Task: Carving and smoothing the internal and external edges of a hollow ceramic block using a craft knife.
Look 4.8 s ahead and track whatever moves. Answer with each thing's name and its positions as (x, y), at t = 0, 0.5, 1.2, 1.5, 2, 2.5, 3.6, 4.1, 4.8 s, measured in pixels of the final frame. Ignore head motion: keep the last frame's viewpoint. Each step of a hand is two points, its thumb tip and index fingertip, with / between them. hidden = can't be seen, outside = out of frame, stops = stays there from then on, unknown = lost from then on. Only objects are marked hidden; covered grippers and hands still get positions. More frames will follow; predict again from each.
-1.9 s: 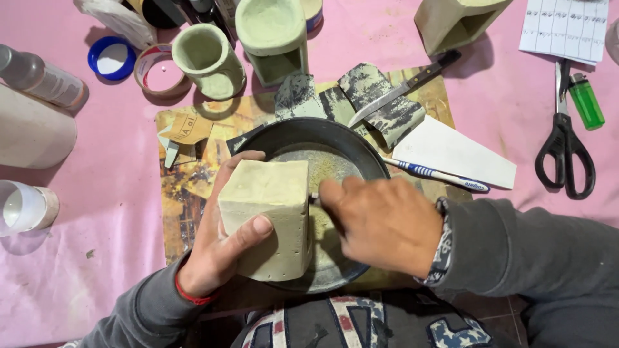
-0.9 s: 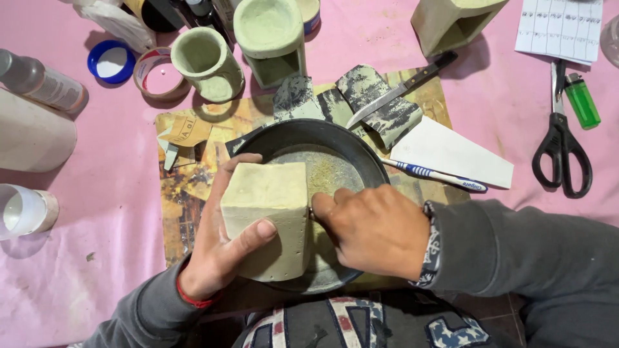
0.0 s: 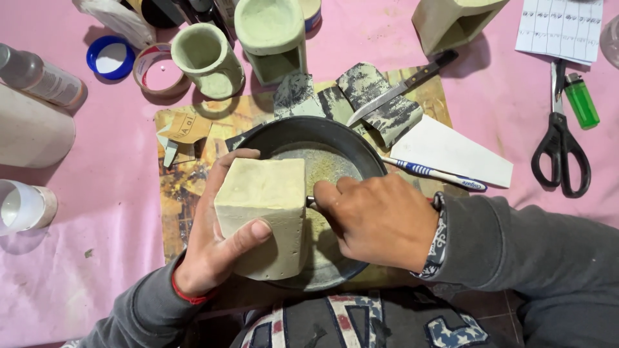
hollow pale ceramic block: (262, 217) (256, 215) (278, 190) (322, 170) (283, 197) (273, 198) (259, 225) (277, 225) (274, 203)
red-handled craft knife: (368, 203) (371, 199) (407, 178) (454, 169) (437, 176) (429, 189) (394, 208) (365, 225) (385, 190)
left hand: (264, 229)/(254, 155) (258, 232)/(250, 153) (297, 198)/(259, 130) (336, 210)/(308, 100) (242, 189)/(295, 139) (265, 258)/(268, 133) (192, 197)/(289, 153) (217, 163)/(296, 151) (220, 177)/(265, 161)
right hand: (337, 222)/(332, 199) (343, 220)/(336, 198) (371, 201)/(346, 185) (409, 188)/(385, 174) (399, 194)/(401, 178) (390, 197)/(402, 184) (351, 262)/(346, 193) (322, 278)/(299, 160) (356, 197)/(347, 180)

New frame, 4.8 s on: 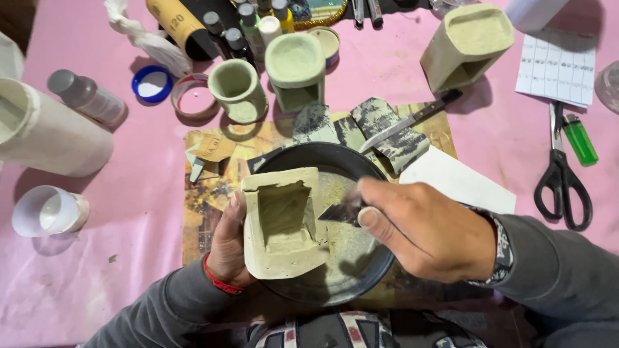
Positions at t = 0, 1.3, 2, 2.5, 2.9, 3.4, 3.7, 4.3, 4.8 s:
red-handled craft knife: (387, 213) (372, 221) (370, 224) (377, 218) (380, 222) (370, 227) stops
left hand: (237, 195)/(277, 184) (225, 211)/(284, 171) (225, 210)/(283, 172) (220, 208)/(282, 174) (226, 206)/(287, 174) (219, 204)/(278, 170) (216, 207)/(284, 167) (220, 204)/(283, 166) (221, 206)/(285, 172)
right hand: (361, 217)/(353, 202) (342, 259)/(343, 221) (340, 255)/(349, 232) (349, 232)/(362, 225) (342, 243)/(358, 235) (339, 250)/(351, 236) (339, 254)/(349, 236) stops

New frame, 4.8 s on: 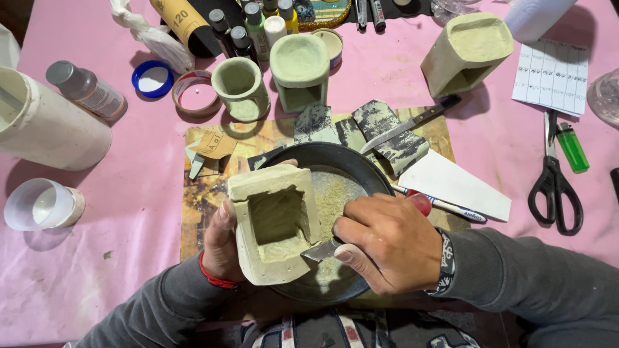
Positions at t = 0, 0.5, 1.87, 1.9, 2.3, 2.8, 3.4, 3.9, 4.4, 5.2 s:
red-handled craft knife: (368, 227) (371, 228) (374, 226) (374, 226) (375, 229) (378, 224) (382, 222) (396, 222) (404, 218) (372, 220)
left hand: (223, 204)/(285, 173) (219, 207)/(286, 172) (227, 193)/(291, 178) (227, 193)/(291, 178) (227, 194)/(296, 175) (231, 193)/(278, 181) (220, 200)/(276, 167) (239, 222)/(273, 164) (235, 217)/(268, 165) (208, 199)/(282, 171)
right hand: (337, 254)/(346, 237) (343, 247)/(357, 245) (340, 240)/(355, 235) (340, 240)/(355, 235) (340, 239)/(359, 240) (343, 240)/(353, 231) (346, 238)/(350, 230) (342, 239)/(359, 233) (346, 228)/(359, 224) (339, 250)/(345, 235)

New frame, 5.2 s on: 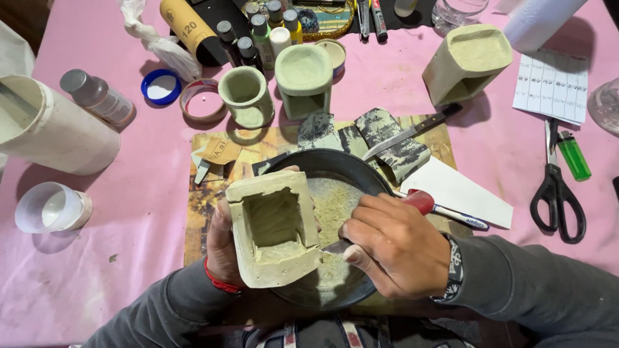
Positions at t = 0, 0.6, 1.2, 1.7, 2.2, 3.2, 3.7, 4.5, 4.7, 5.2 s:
red-handled craft knife: (377, 224) (376, 228) (375, 230) (376, 230) (375, 229) (378, 232) (382, 229) (396, 226) stops
left hand: (216, 202)/(288, 175) (213, 208)/(296, 176) (215, 205)/(295, 176) (213, 205)/(294, 174) (219, 201)/(293, 177) (222, 210)/(290, 175) (233, 209)/(289, 181) (249, 231)/(275, 168) (248, 225)/(271, 168) (255, 232)/(273, 168)
right hand: (344, 254)/(350, 239) (336, 266)/(340, 241) (338, 263)/(348, 248) (343, 260)/(352, 247) (337, 262)/(347, 245) (341, 263)/(355, 253) (339, 261)/(353, 247) (340, 253)/(353, 238) stops

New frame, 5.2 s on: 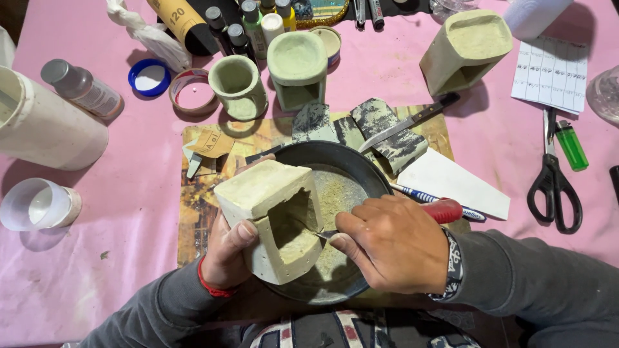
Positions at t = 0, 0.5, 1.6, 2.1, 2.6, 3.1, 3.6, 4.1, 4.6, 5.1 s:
hollow pale ceramic block: (270, 220) (268, 217) (272, 225) (276, 231) (278, 231) stops
red-handled craft knife: (390, 221) (392, 218) (381, 224) (375, 232) (376, 227) (373, 230) (379, 229) stops
left hand: (248, 229)/(267, 162) (272, 244)/(260, 162) (215, 202)/(285, 169) (223, 193)/(304, 178) (226, 193)/(308, 180) (231, 190)/(307, 189) (235, 194)/(282, 188) (227, 198)/(300, 178) (232, 193)/(289, 181) (231, 195)/(292, 179)
right hand: (337, 244)/(351, 237) (333, 237)/(352, 230) (340, 248)/(356, 242) (348, 257)/(342, 243) (325, 288)/(348, 243) (326, 278)/(340, 239) (322, 272)/(333, 219) (335, 263)/(355, 241) (337, 250)/(353, 239) (334, 252)/(351, 242)

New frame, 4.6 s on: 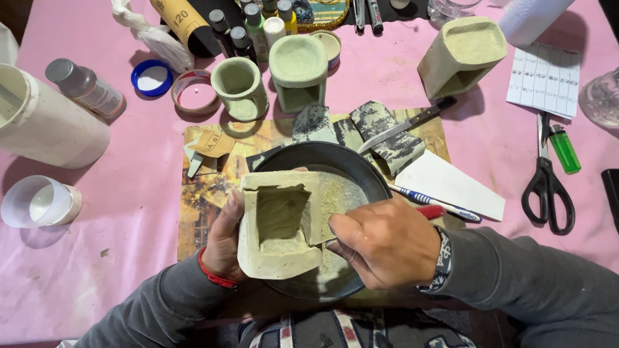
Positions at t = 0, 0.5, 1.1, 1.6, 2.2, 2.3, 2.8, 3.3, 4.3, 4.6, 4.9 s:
hollow pale ceramic block: (280, 224) (279, 224) (278, 224) (269, 220) (272, 221) (273, 221) (270, 219) (263, 218) (270, 227) stops
red-handled craft knife: (381, 226) (378, 224) (380, 227) (390, 226) (393, 227) (400, 227) (397, 223) (382, 223) (377, 228) stops
left hand: (234, 190)/(289, 180) (233, 191)/(292, 177) (229, 196)/(294, 172) (234, 220)/(276, 160) (242, 222)/(277, 163) (248, 226)/(276, 161) (246, 230)/(269, 159) (234, 234)/(259, 159) (277, 276)/(249, 169) stops
right hand: (336, 247)/(352, 237) (334, 249)/(350, 239) (337, 254)/(355, 244) (338, 242)/(363, 246) (337, 243)/(361, 245) (339, 240)/(363, 242) (339, 237)/(367, 240) (340, 229)/(352, 229) (324, 282)/(354, 240) stops

